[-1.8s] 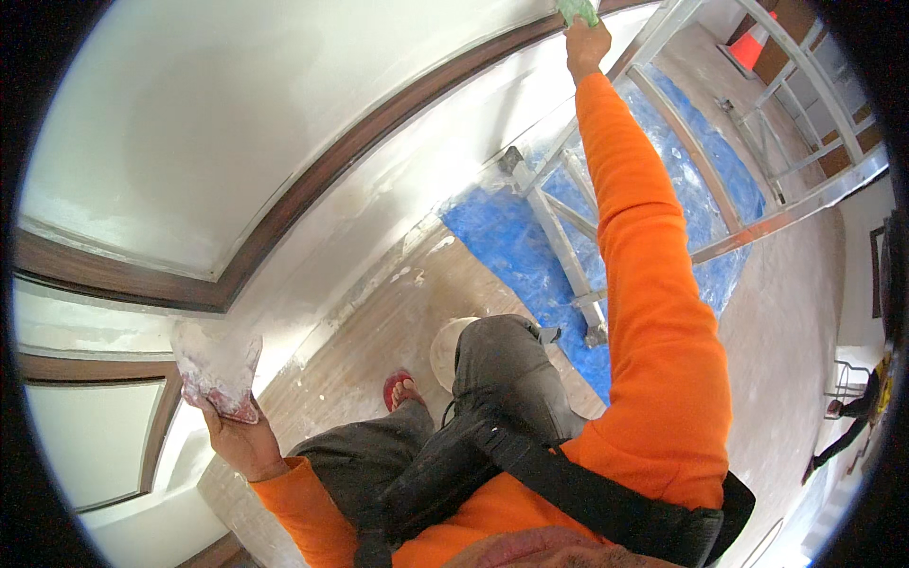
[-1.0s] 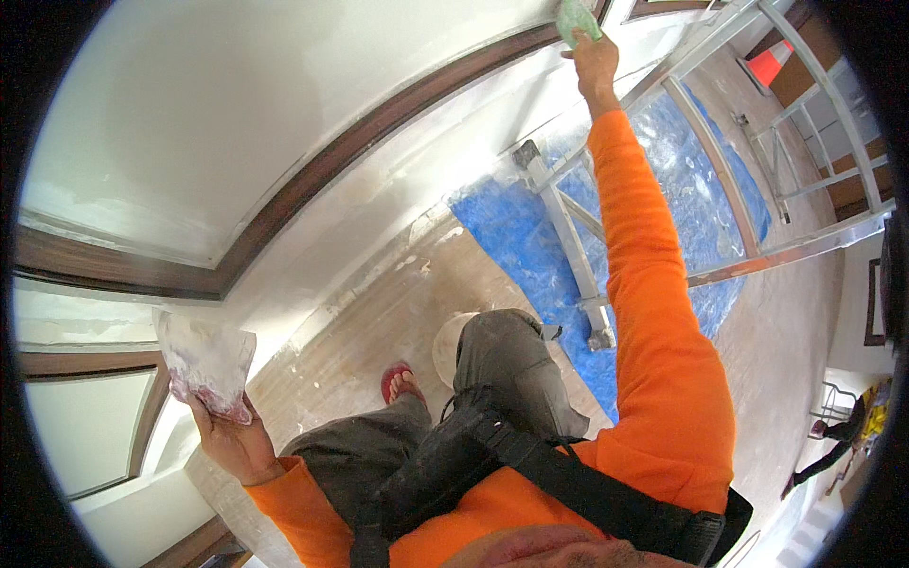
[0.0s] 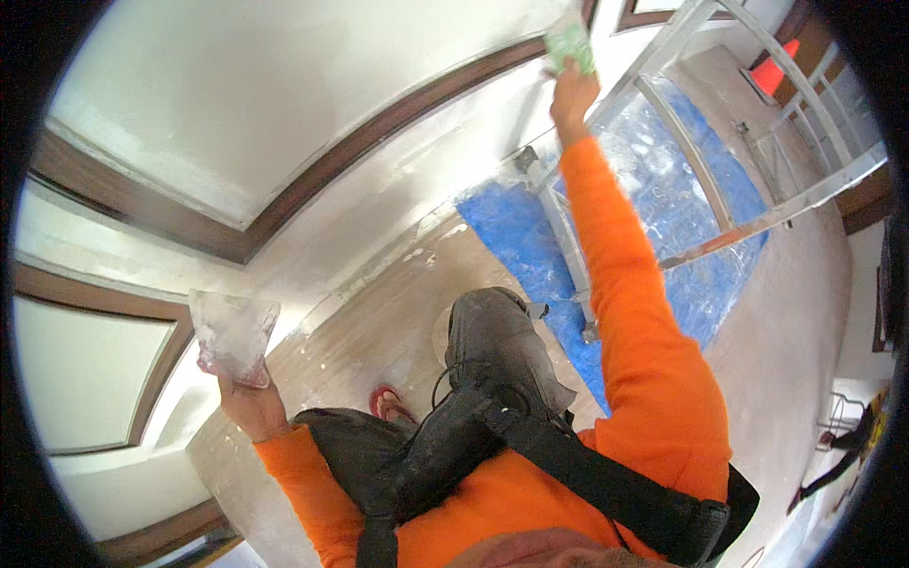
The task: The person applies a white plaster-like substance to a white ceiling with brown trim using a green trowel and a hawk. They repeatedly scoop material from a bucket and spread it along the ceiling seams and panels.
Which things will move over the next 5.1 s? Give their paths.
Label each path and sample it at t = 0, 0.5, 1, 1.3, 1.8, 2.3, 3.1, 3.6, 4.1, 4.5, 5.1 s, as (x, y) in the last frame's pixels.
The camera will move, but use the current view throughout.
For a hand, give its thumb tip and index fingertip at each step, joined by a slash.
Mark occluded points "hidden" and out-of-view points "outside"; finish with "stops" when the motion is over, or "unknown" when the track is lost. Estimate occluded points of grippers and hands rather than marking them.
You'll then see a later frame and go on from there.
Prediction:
green plastic scraper: (570, 45) (591, 17) (547, 31) (492, 47) (359, 128) (305, 197) (349, 223) (347, 229) (366, 191) (334, 187) (316, 174)
plaster-covered red wide scraper: (233, 337) (207, 400) (207, 403) (213, 383) (221, 390) (250, 318) (282, 259) (311, 242) (301, 304) (292, 330) (291, 330)
left hand: (221, 365)/(214, 349) (201, 430)/(198, 411) (202, 426)/(200, 407) (206, 412)/(204, 393) (209, 422)/(205, 398) (230, 345)/(229, 322) (288, 296)/(275, 276) (310, 280)/(302, 256) (280, 318)/(287, 294) (273, 349)/(275, 326) (271, 346)/(279, 323)
right hand: (552, 62)/(551, 58) (586, 30)/(587, 25) (550, 37)/(552, 36) (490, 62)/(496, 61) (354, 155)/(362, 130) (316, 214)/(316, 198) (366, 220)/(367, 213) (369, 231)/(369, 222) (380, 213)/(365, 189) (370, 216)/(336, 202) (318, 198)/(323, 176)

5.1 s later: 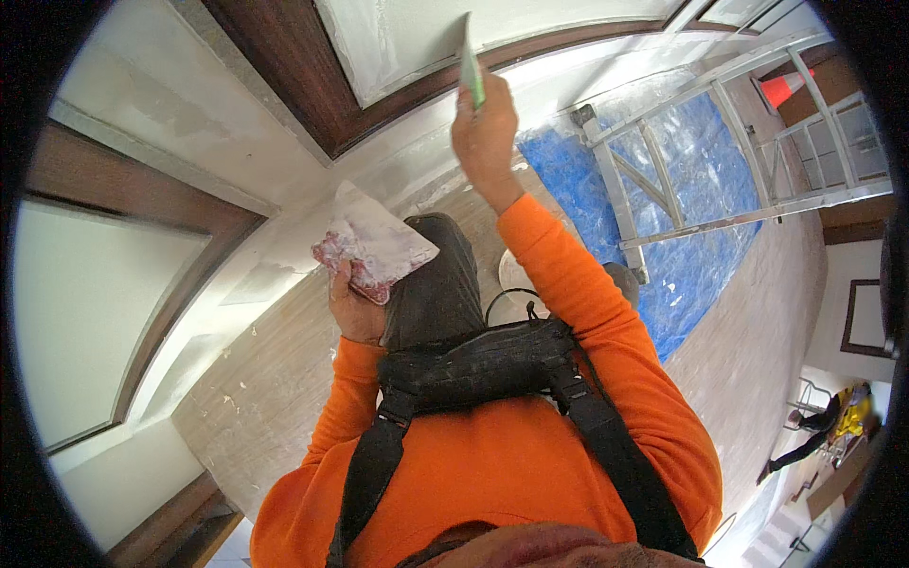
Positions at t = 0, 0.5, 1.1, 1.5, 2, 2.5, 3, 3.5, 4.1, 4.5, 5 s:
green plastic scraper: (470, 65) (515, 47) (530, 43) (406, 92) (421, 86) (424, 101) (460, 113) (396, 102) (427, 87) (460, 83) (380, 105)
left hand: (345, 263)/(350, 236) (336, 266)/(334, 241) (332, 266)/(331, 241) (330, 266)/(330, 240) (332, 267)/(331, 242) stops
right hand: (467, 90)/(476, 69) (496, 76)/(511, 49) (519, 63)/(527, 54) (401, 122)/(411, 97) (412, 124)/(424, 90) (444, 142)/(433, 112) (466, 139)/(462, 107) (391, 131)/(401, 104) (417, 110)/(431, 80) (448, 113)/(463, 90) (371, 128)/(393, 94)

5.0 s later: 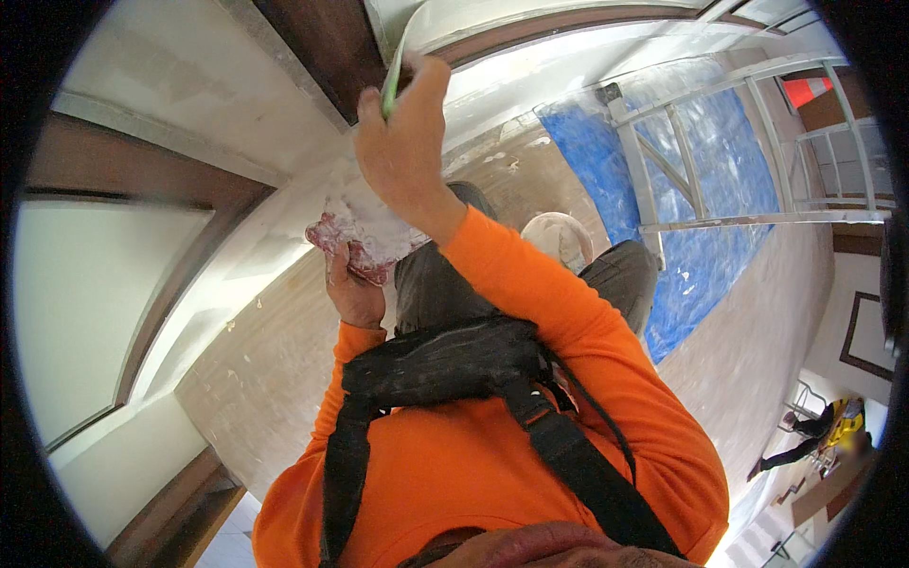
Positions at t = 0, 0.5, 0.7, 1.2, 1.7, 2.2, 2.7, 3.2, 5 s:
green plastic scraper: (395, 68) (462, 35) (423, 71) (513, 39) (424, 76) (487, 58) (441, 78) (512, 56) (447, 104)
plaster-covered red wide scraper: (364, 227) (367, 226) (368, 225) (369, 223) (362, 229) (364, 224) (355, 236) (226, 347) (230, 401)
left hand: (337, 246)/(338, 222) (338, 246)/(335, 220) (339, 244)/(336, 218) (340, 246)/(335, 218) (335, 249)/(330, 222) (337, 247)/(333, 217) (321, 261)/(321, 235) (177, 396)/(190, 345) (178, 445)/(189, 396)
right hand: (384, 94)/(411, 57) (444, 62)/(472, 31) (422, 101)/(442, 66) (495, 69)/(516, 36) (424, 108)/(430, 85) (498, 77)/(497, 59) (446, 103)/(448, 89) (524, 81)/(518, 72) (465, 127)/(465, 112)

